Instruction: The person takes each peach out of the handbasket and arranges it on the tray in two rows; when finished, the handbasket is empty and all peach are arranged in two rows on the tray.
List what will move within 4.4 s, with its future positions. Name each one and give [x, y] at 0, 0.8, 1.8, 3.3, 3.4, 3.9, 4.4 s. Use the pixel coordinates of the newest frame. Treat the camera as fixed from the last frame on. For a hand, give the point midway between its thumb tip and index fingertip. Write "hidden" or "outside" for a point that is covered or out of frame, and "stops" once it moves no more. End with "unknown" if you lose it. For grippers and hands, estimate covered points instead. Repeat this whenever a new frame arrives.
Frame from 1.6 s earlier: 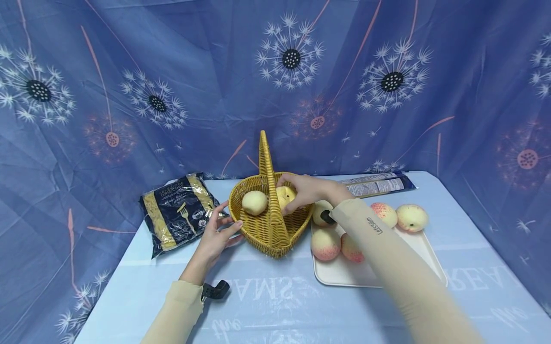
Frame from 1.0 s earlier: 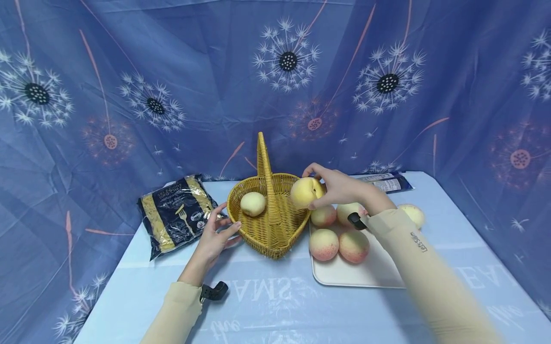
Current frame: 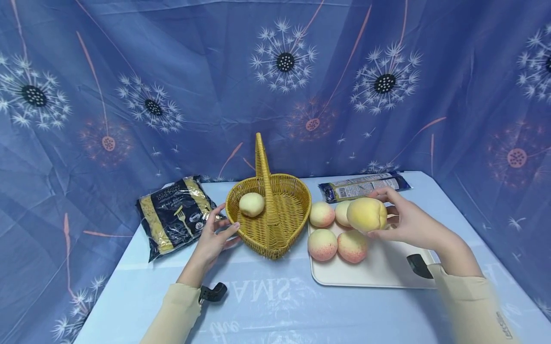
large yellow peach: [367, 215] [390, 236] [386, 243] stops
right hand: [370, 217] [396, 239] [390, 248] stops

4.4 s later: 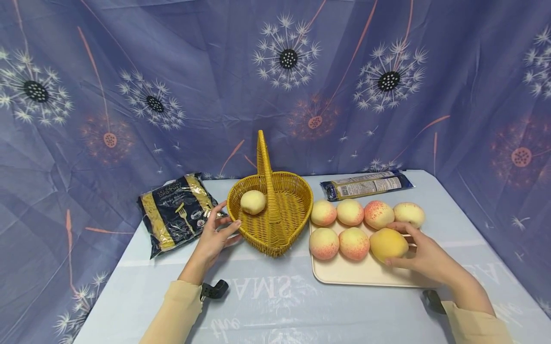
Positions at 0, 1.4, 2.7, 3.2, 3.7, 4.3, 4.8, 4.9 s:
pale cream peach: [253, 202] [253, 202] [251, 202] [255, 203] [261, 204] [261, 203] [272, 193] [275, 190]
right hand: [389, 246] [288, 182] [247, 203] [250, 205] [257, 207] [259, 207] [266, 193] [271, 190]

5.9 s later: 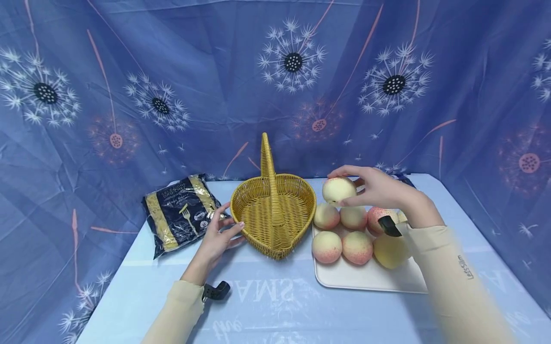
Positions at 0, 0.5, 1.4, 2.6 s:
pale cream peach: [339, 192] [384, 210] [428, 240] [429, 253]
right hand: [335, 193] [383, 210] [428, 239] [428, 252]

